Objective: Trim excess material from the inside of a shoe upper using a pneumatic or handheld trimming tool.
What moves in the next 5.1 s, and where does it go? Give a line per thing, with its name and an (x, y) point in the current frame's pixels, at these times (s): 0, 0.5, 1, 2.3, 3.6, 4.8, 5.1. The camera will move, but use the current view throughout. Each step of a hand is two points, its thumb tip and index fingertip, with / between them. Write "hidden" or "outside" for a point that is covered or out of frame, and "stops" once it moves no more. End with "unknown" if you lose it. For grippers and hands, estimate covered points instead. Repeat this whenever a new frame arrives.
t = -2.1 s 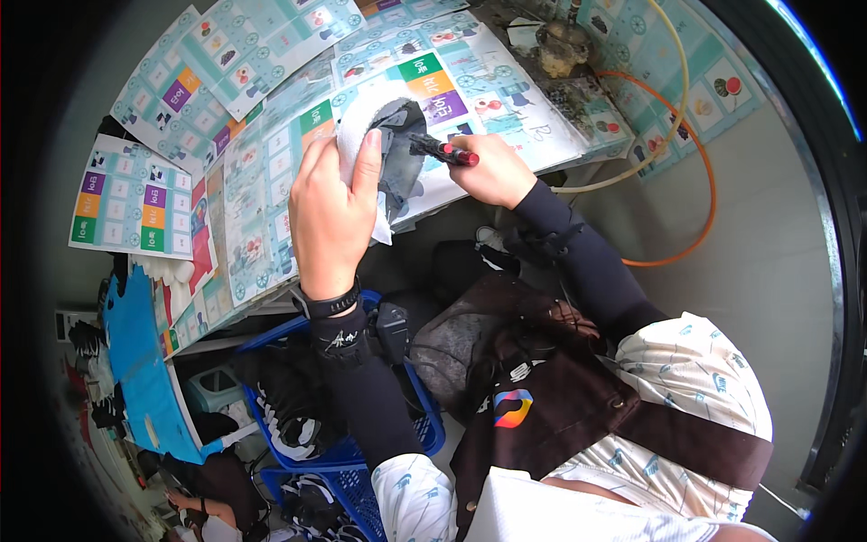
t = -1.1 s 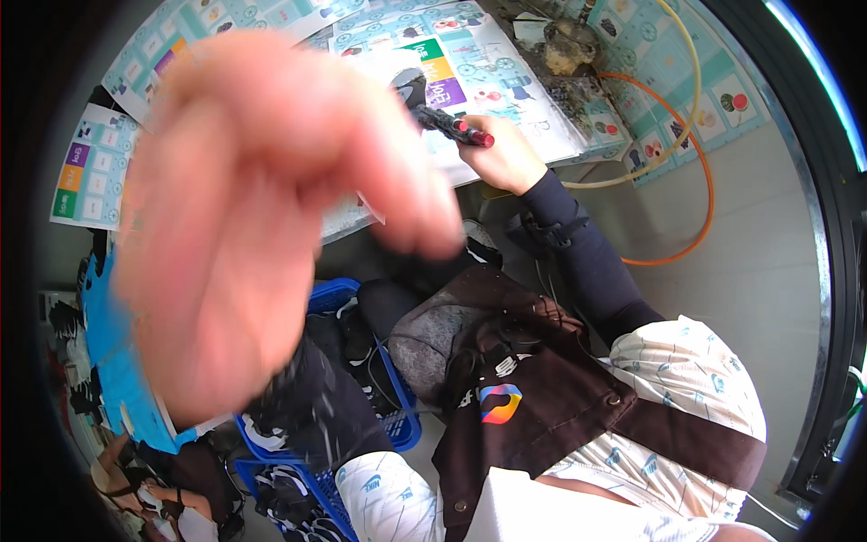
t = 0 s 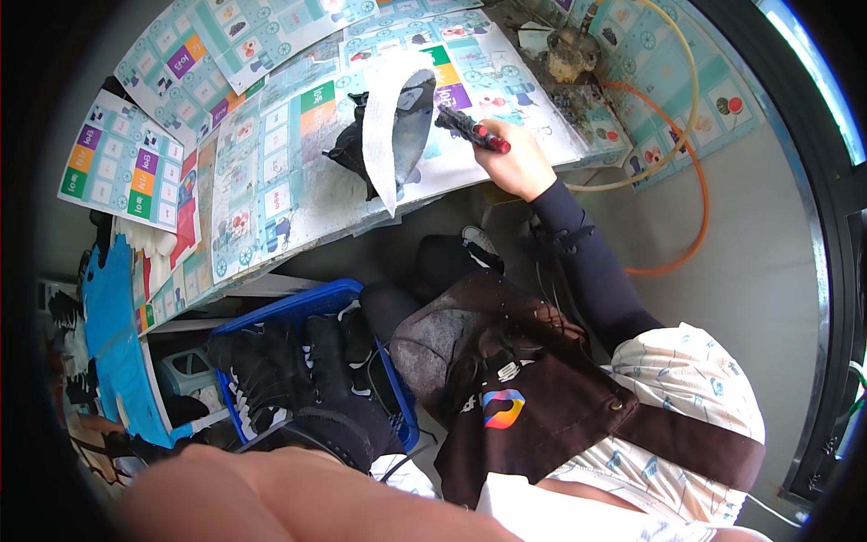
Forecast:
black shoe upper with white lining: (387, 131) (387, 131) (401, 115) (396, 122) (382, 143) stops
black pneumatic spray gun with red knob: (470, 130) (473, 131) (460, 138) (456, 146) (427, 154) (431, 170) (436, 169)
left hand: (355, 481)/(339, 426) (331, 129)/(343, 72) (397, 111)/(373, 94) (396, 114)/(378, 102) (347, 155)/(331, 138) (353, 151)/(337, 138) (355, 152)/(337, 139)
right hand: (480, 143)/(478, 141) (484, 138)/(483, 141) (473, 147)/(472, 146) (468, 155)/(464, 155) (442, 170)/(449, 175) (451, 186)/(458, 193) (453, 188)/(461, 195)

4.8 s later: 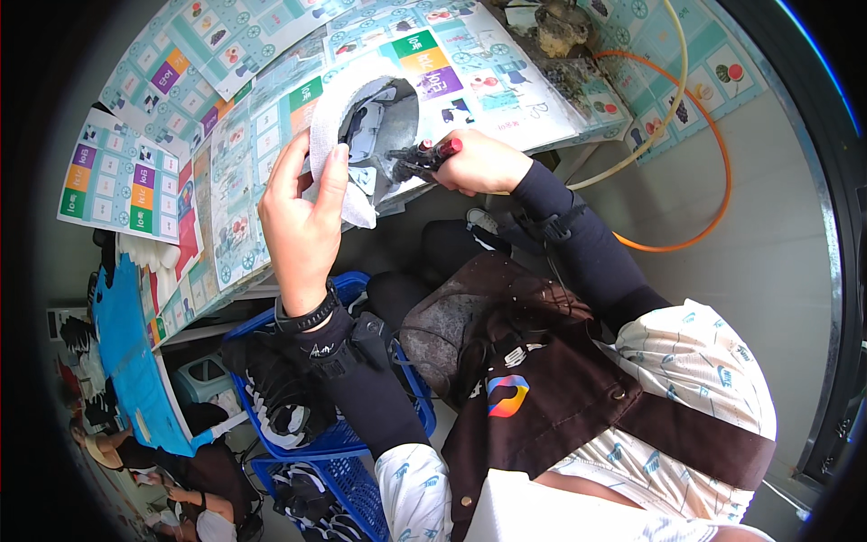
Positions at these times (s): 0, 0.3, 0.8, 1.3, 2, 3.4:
black shoe upper with white lining: (366, 138) (366, 138) (365, 139) (370, 131) (371, 131) (349, 103)
black pneumatic spray gun with red knob: (425, 156) (430, 154) (433, 146) (438, 132) (432, 128) (470, 104)
left hand: (338, 146)/(322, 134) (341, 147)/(322, 135) (339, 146)/(323, 134) (347, 134)/(331, 120) (348, 132)/(330, 118) (368, 117)/(343, 113)
right hand: (446, 171)/(455, 177) (449, 172)/(458, 179) (448, 165)/(455, 171) (445, 145)/(456, 150) (440, 142)/(444, 142) (473, 117)/(469, 109)

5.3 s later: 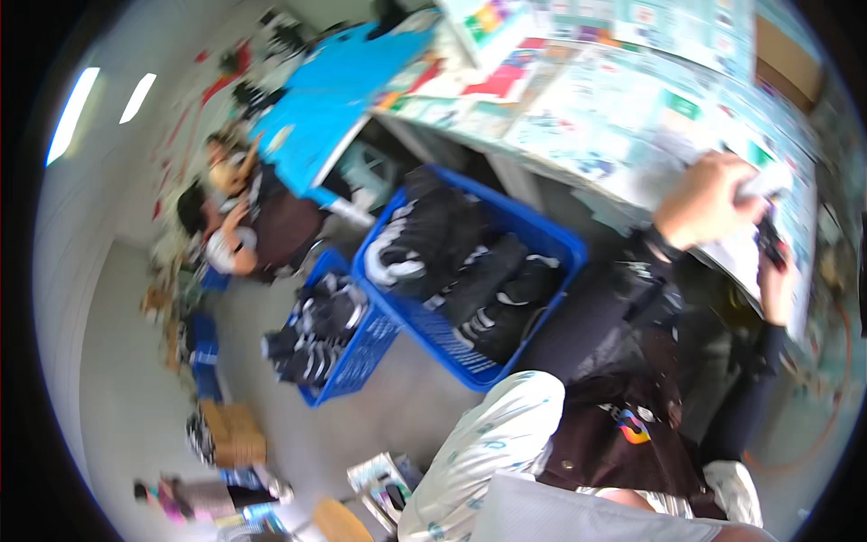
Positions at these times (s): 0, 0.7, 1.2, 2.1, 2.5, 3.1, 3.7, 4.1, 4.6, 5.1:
black shoe upper with white lining: (761, 179) (715, 184) (717, 186) (714, 187) (714, 187) (712, 187) (711, 186) (711, 186) (712, 187) (716, 164)
black pneumatic spray gun with red knob: (769, 241) (745, 242) (759, 239) (748, 236) (738, 243) (734, 243) (736, 237) (739, 235) (748, 235) (762, 242)
left hand: (758, 203)/(746, 179) (737, 187)/(730, 165) (739, 189)/(733, 164) (738, 189)/(732, 164) (739, 191)/(732, 165) (736, 190)/(728, 163) (736, 191)/(729, 163) (735, 190)/(727, 163) (735, 192)/(728, 167) (703, 132)/(691, 134)
right hand: (763, 245)/(765, 233) (746, 255)/(744, 245) (754, 252)/(753, 245) (745, 251)/(742, 246) (738, 258)/(732, 252) (732, 260)/(727, 256) (734, 252)/(728, 249) (739, 249)/(734, 241) (747, 251)/(742, 244) (759, 261)/(760, 240)

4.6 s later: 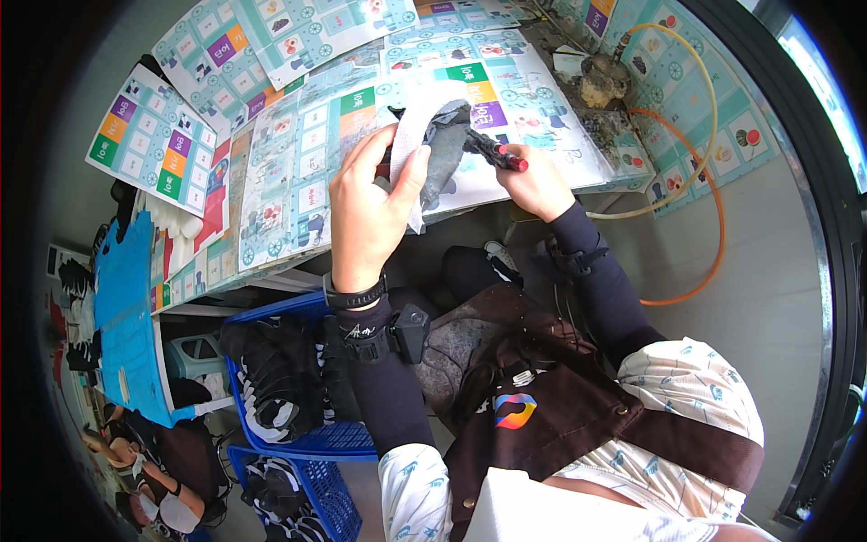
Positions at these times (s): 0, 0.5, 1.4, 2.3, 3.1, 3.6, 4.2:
black shoe upper with white lining: (432, 144) (393, 137) (96, 339) (124, 340) stops
black pneumatic spray gun with red knob: (494, 153) (523, 141) (515, 138) stops
left hand: (421, 147)/(405, 127) (358, 121)/(352, 133) (149, 345)/(144, 335) (366, 371)/(358, 364) (367, 356)/(360, 347) (426, 275)/(420, 269) (576, 188)/(558, 185)
right hand: (504, 167)/(498, 163) (533, 158)/(521, 140) (460, 146)/(434, 97) (434, 281)/(419, 275) (475, 272)/(462, 256) (481, 273)/(479, 257) (494, 259)/(492, 235)

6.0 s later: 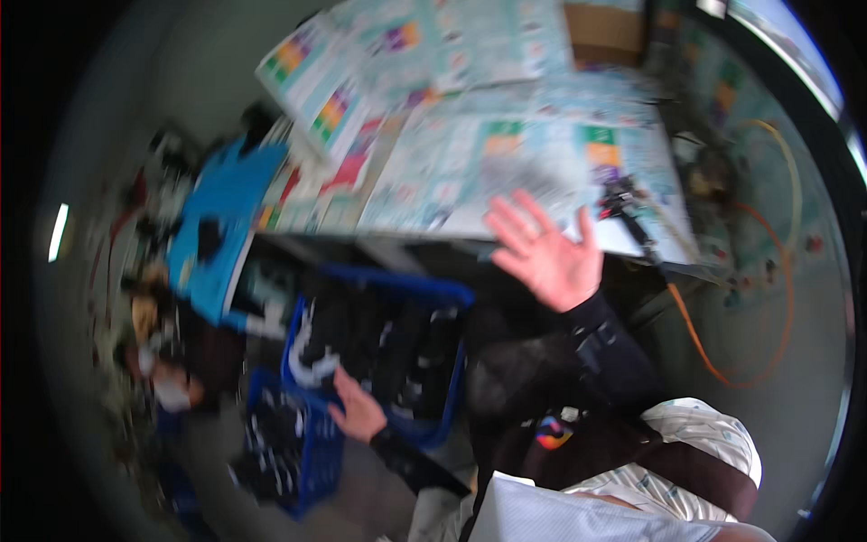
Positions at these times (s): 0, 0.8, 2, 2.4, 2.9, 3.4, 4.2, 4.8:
black shoe upper with white lining: hidden (426, 389) (410, 357) (430, 314) (415, 327) (463, 360) (462, 365) (425, 221)
left hand: (328, 402)/(336, 372) (437, 392)/(438, 392) (376, 357)/(381, 350) (427, 338)/(413, 317) (377, 322)/(370, 311) (422, 351)/(416, 343) (430, 322)/(433, 311) (371, 230)/(367, 207)
right hand: (589, 205)/(519, 192) (460, 323)/(449, 307) (431, 331)/(403, 293) (472, 311)/(440, 277) (426, 377)/(354, 427) (459, 326)/(458, 315) (473, 329)/(437, 301) (556, 228)/(565, 192)

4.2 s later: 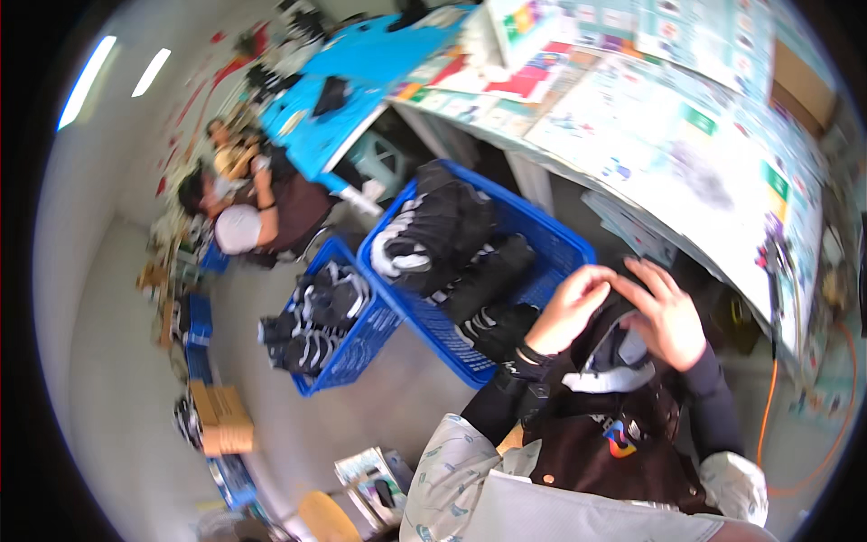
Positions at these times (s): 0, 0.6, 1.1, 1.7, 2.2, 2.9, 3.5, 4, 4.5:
black pneumatic spray gun with red knob: (775, 255) (775, 255) (776, 244) (774, 266) (767, 261) (768, 256) (759, 254) (749, 245) (760, 243)
black shoe upper with white lining: (612, 341) (667, 187) (779, 213) (785, 217) (787, 230) (780, 230) (774, 227) (767, 221) (772, 229)
left hand: (604, 282)/(608, 272) (623, 164)/(623, 137) (771, 186)/(789, 160) (789, 197)/(784, 178) (801, 228)/(778, 202) (787, 221)/(774, 199) (787, 219)/(769, 195) (776, 207)/(762, 183) (781, 209)/(762, 187)
right hand: (641, 313)/(630, 269) (741, 261)/(763, 235) (778, 262)/(786, 264) (768, 287)/(763, 281) (764, 276)/(762, 278) (765, 268)/(764, 262) (758, 264)/(756, 258) (752, 266)/(747, 269) (759, 269)/(755, 271)

